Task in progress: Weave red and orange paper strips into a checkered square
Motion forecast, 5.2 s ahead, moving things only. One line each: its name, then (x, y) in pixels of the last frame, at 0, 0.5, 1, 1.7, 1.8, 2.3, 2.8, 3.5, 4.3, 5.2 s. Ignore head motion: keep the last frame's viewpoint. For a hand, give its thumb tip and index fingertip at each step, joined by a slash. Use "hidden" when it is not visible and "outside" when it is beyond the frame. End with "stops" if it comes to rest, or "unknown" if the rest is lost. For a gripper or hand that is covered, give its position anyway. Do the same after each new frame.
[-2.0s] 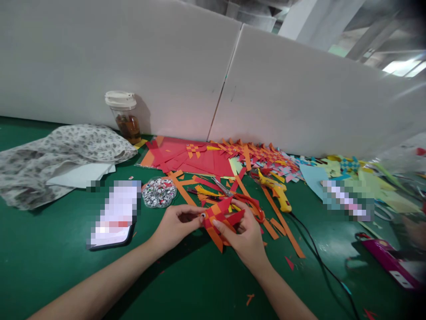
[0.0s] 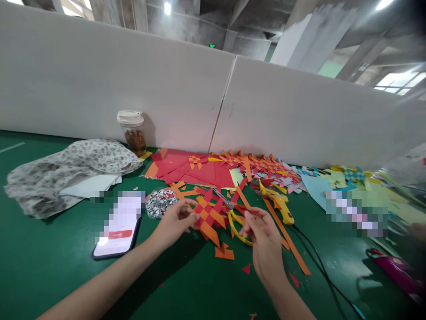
woven red and orange paper fish: (208, 215) (195, 163) (196, 169) stops
folded orange paper strip: (179, 194) (179, 194) (196, 220) (187, 231) (187, 232) (188, 227) (200, 187) (216, 216) (214, 212) (210, 221)
left hand: (200, 214)/(198, 206) (203, 167)/(195, 157) (181, 201)/(185, 197) (181, 213)/(182, 209) (181, 212)/(182, 207) (180, 212)/(182, 204) (189, 180)/(190, 178) (200, 221)/(196, 215) (198, 220)/(194, 215) (206, 232)/(201, 220)

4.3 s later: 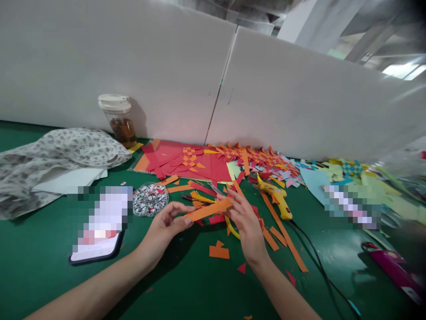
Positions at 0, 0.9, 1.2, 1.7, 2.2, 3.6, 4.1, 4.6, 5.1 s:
folded orange paper strip: (208, 211) (205, 224) (205, 222) (206, 221) (206, 221) (209, 220) (211, 221) (200, 221) (192, 229)
left hand: (191, 218)/(187, 212) (200, 231)/(194, 217) (198, 229)/(194, 219) (196, 226)/(192, 217) (197, 226)/(193, 219) (200, 229)/(196, 220) (198, 229)/(199, 225) (172, 229)/(185, 214) (182, 230)/(184, 228)
right hand: (233, 206)/(228, 191) (212, 218)/(219, 199) (212, 217)/(223, 200) (216, 213)/(226, 199) (217, 212)/(226, 199) (224, 210)/(233, 199) (226, 208)/(235, 201) (224, 207)/(223, 207) (212, 227)/(219, 212)

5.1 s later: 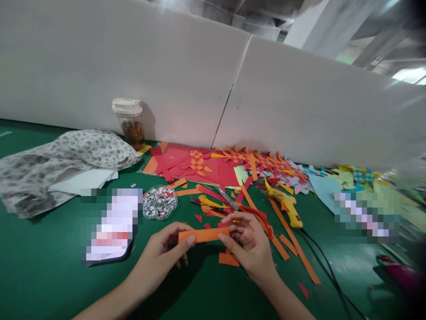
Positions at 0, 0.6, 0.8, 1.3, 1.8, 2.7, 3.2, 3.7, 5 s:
folded orange paper strip: (204, 236) (203, 228) (203, 227) (205, 231) (208, 240) (209, 262) stops
yellow-handled scissors: (221, 208) (221, 208) (221, 208) (221, 208) (235, 219) (237, 245) stops
red-handled scissors: (242, 208) (242, 208) (242, 208) (242, 208) (242, 208) (244, 228) (258, 235) stops
long orange paper strip: hidden hidden hidden hidden hidden hidden hidden (248, 191) (225, 212)
left hand: (194, 237)/(195, 234) (186, 228)/(187, 224) (184, 226)/(185, 224) (184, 227)/(182, 231) (184, 235)/(185, 234) (186, 251)/(195, 247) (189, 257)/(198, 256) (189, 257)/(198, 258) (185, 233)/(197, 221)
right hand: (223, 234)/(230, 220) (225, 227)/(230, 217) (226, 225)/(230, 217) (227, 224)/(229, 219) (237, 215)/(241, 204) (244, 215)/(241, 210) (232, 217)/(231, 203) (241, 211)/(243, 196) (207, 261)/(194, 235)

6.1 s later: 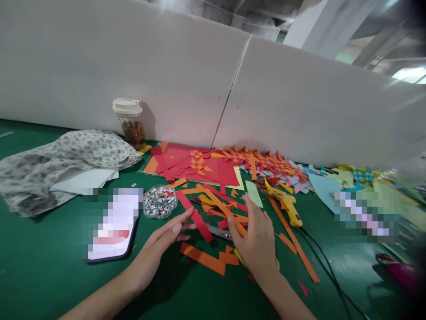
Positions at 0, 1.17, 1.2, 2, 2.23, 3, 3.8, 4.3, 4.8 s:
red paper strip: (194, 216) (204, 236) (203, 235) (208, 246) (220, 247) (211, 249) (202, 251) (203, 254) (198, 254)
left hand: (178, 221)/(190, 210) (187, 232)/(202, 224) (186, 232)/(201, 223) (190, 232)/(188, 228) (193, 234)/(194, 231) unknown
right hand: (232, 217)/(243, 195) (216, 247)/(203, 249) (213, 251)/(202, 253) (211, 248)/(210, 251) (225, 236)/(222, 235) (213, 252)/(210, 257) (211, 262)/(214, 272) (209, 268)/(212, 277) (208, 274)/(209, 284)

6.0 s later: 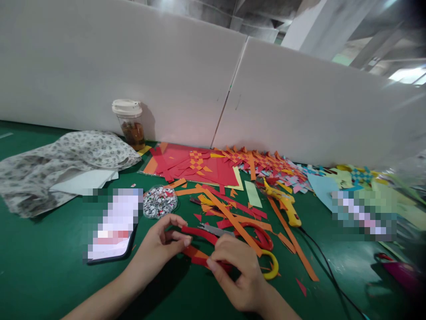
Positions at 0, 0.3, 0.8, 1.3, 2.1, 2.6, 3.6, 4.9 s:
red paper strip: (203, 235) (204, 235) (204, 235) (207, 229) (209, 228) (210, 229) (209, 253) (219, 253)
left hand: (192, 239)/(184, 227) (191, 237)/(184, 228) (188, 228)/(189, 230) (191, 248)/(198, 228) (189, 256)/(200, 231) (194, 257)/(203, 233) (200, 251)/(198, 248) (190, 246)/(194, 230)
right hand: (214, 261)/(212, 268) (213, 262)/(212, 269) (214, 258)/(213, 264) (213, 257)/(213, 265) (211, 258)/(211, 266) (211, 256)/(210, 263) (213, 253)/(212, 249) (210, 247)/(208, 249)

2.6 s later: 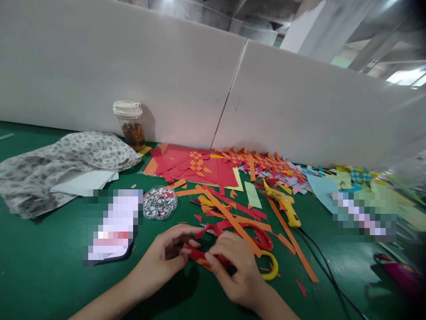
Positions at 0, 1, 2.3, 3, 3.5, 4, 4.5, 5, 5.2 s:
red paper strip: (210, 229) (209, 253) (219, 253) (215, 254) (215, 254) (218, 256) (217, 252) (215, 256) (211, 255)
left hand: (194, 258)/(203, 234) (200, 252)/(198, 248) (190, 247)/(194, 230) (188, 247)/(189, 245) (190, 250)/(191, 247) (198, 248)/(200, 247) (197, 250)/(193, 255) (199, 254)/(198, 255) (199, 248)/(200, 252)
right hand: (211, 257)/(210, 264) (213, 254)/(212, 250) (210, 248)/(208, 249) (209, 249)/(205, 252) (209, 249)/(205, 252) (208, 249)/(205, 251) (211, 250)/(203, 240) (208, 250)/(207, 257) (209, 248)/(208, 255)

